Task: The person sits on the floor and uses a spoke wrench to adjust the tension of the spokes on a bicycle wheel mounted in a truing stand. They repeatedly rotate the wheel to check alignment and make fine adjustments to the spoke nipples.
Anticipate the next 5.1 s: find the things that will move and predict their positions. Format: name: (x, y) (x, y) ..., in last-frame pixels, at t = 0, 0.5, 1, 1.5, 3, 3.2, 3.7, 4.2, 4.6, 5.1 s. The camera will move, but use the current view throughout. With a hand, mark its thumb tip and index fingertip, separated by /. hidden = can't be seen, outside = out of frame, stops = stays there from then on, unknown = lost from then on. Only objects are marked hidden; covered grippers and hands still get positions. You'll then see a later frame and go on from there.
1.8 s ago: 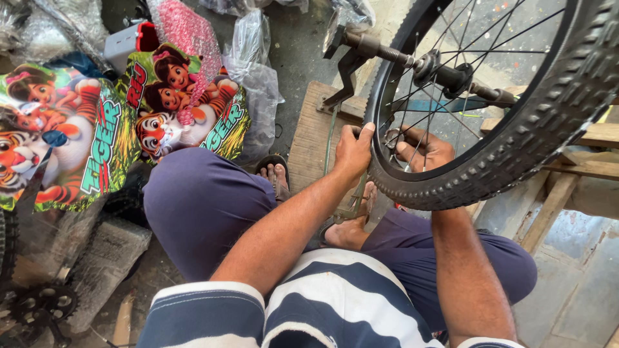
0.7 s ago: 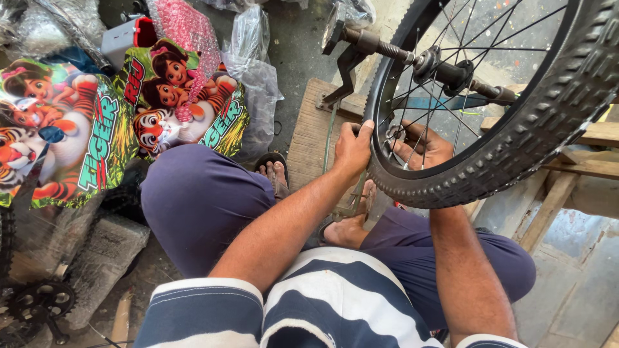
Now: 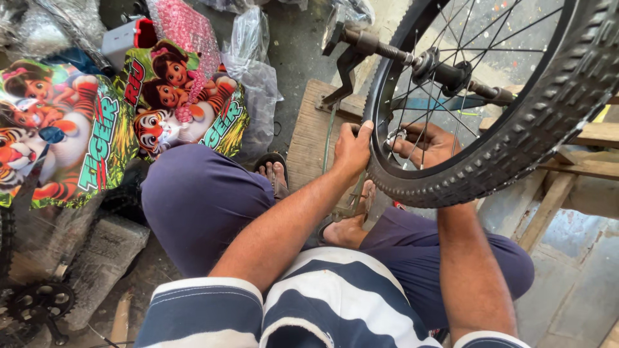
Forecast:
left hand: (368, 124)/(361, 131) (368, 127)/(359, 134) (372, 127)/(361, 131) (373, 129)/(362, 132) (370, 130)/(363, 136) (371, 128)/(364, 134) (370, 129)/(362, 139) (381, 133)/(365, 136) (376, 133)/(366, 140) (371, 129)/(365, 135)
right hand: (395, 145)/(403, 128) (391, 141)/(395, 127) (402, 128)/(400, 117) (386, 129)/(408, 138) (402, 157)/(385, 133) (394, 157)/(390, 136) (405, 151)/(409, 140) (396, 132)/(398, 120) (394, 136)/(393, 115) (391, 139)/(396, 131)

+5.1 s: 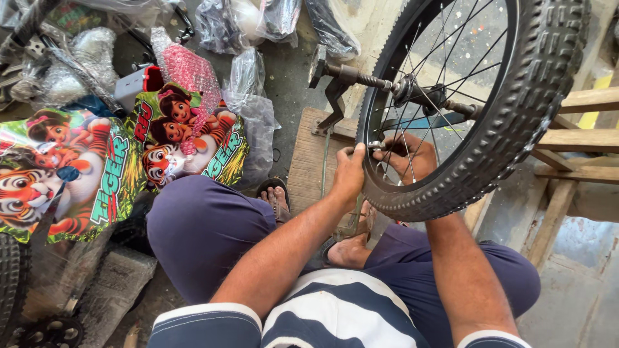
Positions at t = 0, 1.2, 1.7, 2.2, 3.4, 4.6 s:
round metal spoke wrench: (377, 146) (379, 139) (383, 142) (404, 140) (395, 125) hidden
left hand: (361, 145)/(357, 152) (367, 145)/(357, 149) (366, 145)/(357, 150) (365, 147)/(356, 160) (357, 112)/(338, 98) (366, 107)/(347, 104)
right hand: (380, 154)/(384, 146) (381, 143)/(383, 132) (378, 151)/(388, 135) (402, 138)/(400, 126) (402, 124)/(402, 120) (516, 96)/(471, 77)

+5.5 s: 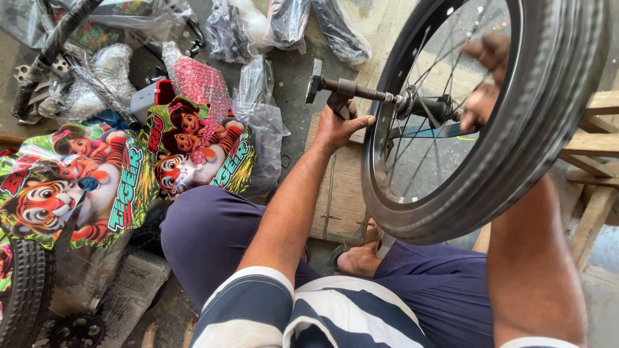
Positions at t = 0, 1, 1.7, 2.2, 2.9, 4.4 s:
left hand: (373, 118)/(353, 115) (376, 122)/(356, 115) (374, 118)/(354, 111) (375, 119)/(357, 102) (375, 118)/(356, 113) (375, 119)/(354, 118)
right hand: (475, 93)/(498, 45) (396, 267)/(391, 265) (388, 260)/(381, 250) (392, 263)/(385, 258) (416, 211)/(408, 201) (498, 105)/(505, 87)

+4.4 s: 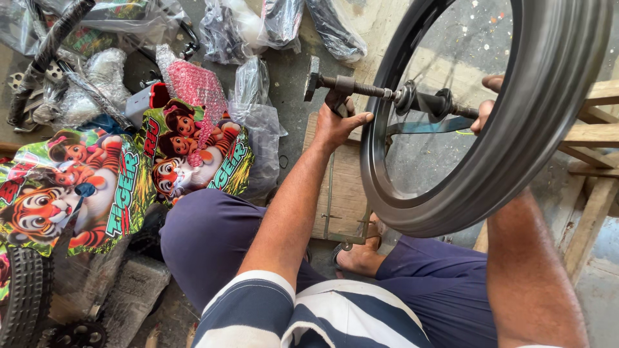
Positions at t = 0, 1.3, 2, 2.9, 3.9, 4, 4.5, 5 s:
left hand: (371, 116)/(350, 116) (371, 115)/(351, 114) (369, 115)/(351, 109) (369, 115)/(351, 110) (371, 114)/(352, 113) (371, 114)/(351, 114) (372, 114)/(351, 113) (368, 113)/(351, 100)
right hand: (492, 98)/(499, 80) (475, 96)/(503, 52) (423, 177)/(416, 166) (423, 172)/(416, 164) (487, 147)/(477, 122) (515, 139)/(498, 107) (487, 151)/(466, 124) (396, 198)/(394, 178)

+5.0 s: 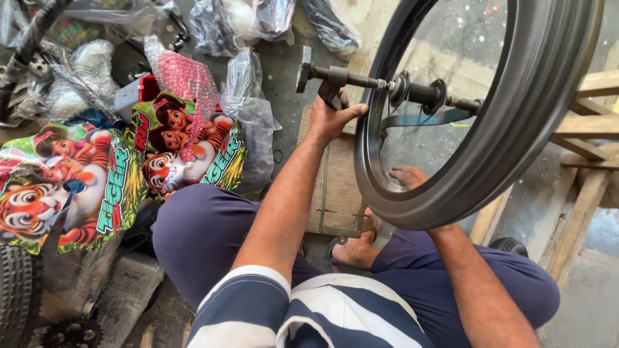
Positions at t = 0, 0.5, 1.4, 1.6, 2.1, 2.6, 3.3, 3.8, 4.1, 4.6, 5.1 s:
left hand: (367, 108)/(350, 94) (367, 108)/(348, 106) (367, 108)/(349, 106) (367, 107)/(349, 100) (367, 108)/(348, 102) (362, 113)/(331, 101) (365, 163)/(357, 161) stops
right hand: (394, 193)/(393, 173) (409, 176)/(405, 165) (410, 175)/(405, 165) (410, 176)/(406, 168) (386, 230)/(385, 209) (426, 178)/(430, 166) (392, 152)/(393, 139) (378, 154)/(388, 141) (385, 159)/(384, 145) (390, 149)/(386, 136) (387, 157)/(396, 140)

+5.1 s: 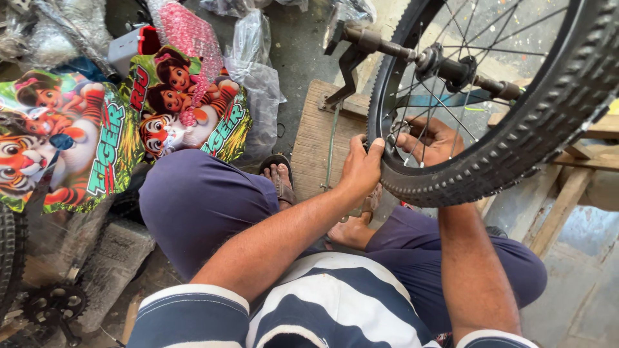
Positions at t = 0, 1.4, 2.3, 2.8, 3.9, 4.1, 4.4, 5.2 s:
round metal spoke wrench: (398, 133) (394, 137) (397, 144) (417, 140) (394, 131) (392, 134) (392, 131) (397, 135)
right hand: (400, 137)/(410, 120) (401, 137)/(403, 124) (401, 147)/(404, 137) (414, 139)/(420, 127) (399, 136)/(396, 121) (397, 143)/(390, 119) (383, 135)/(392, 127) (398, 133)/(397, 124)

